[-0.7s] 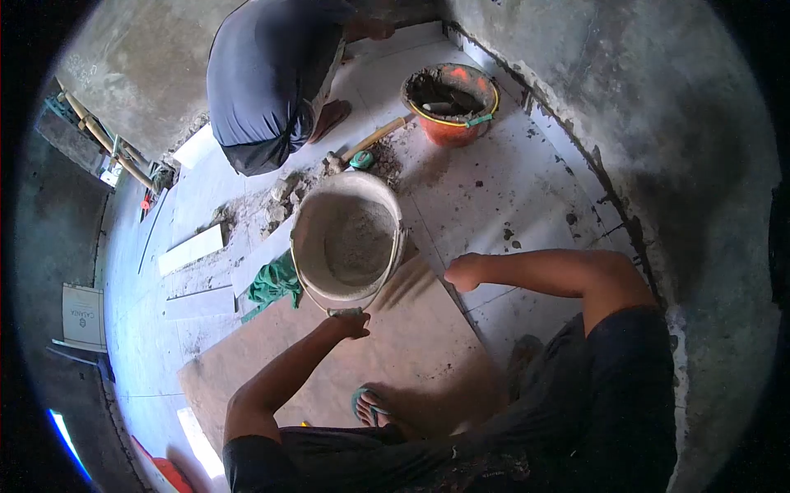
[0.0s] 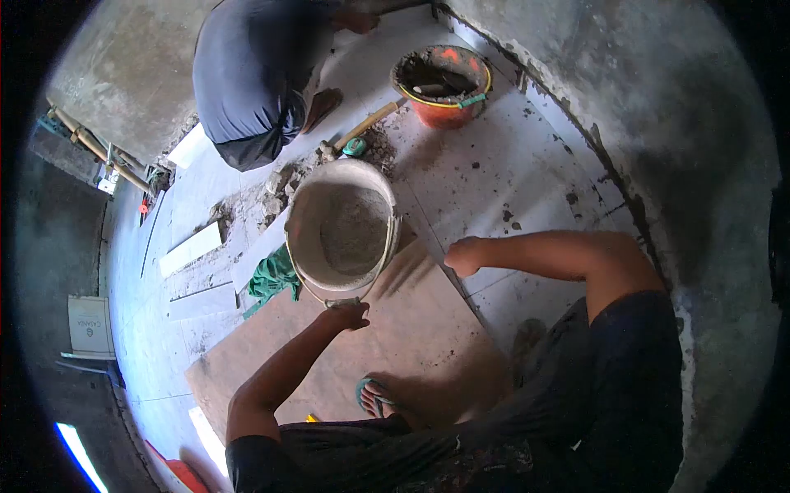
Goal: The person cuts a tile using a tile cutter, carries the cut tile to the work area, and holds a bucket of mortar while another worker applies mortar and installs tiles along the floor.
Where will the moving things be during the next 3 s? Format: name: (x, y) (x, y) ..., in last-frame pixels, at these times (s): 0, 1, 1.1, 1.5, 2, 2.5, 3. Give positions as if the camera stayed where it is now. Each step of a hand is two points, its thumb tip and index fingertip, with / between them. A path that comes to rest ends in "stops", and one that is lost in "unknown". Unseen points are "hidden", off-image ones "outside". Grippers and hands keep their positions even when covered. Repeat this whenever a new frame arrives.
left hand: (368, 325)/(364, 313) (368, 327)/(365, 316) (368, 327)/(363, 316) (368, 328)/(364, 317) (317, 324)/(321, 323) (297, 274)/(321, 279) (242, 287)/(268, 288)
right hand: (463, 268)/(460, 264) (462, 267)/(457, 264) (464, 266)/(459, 264) (465, 267)/(461, 264) (467, 268)/(464, 264) (389, 172)/(397, 193) (340, 185)/(356, 194)

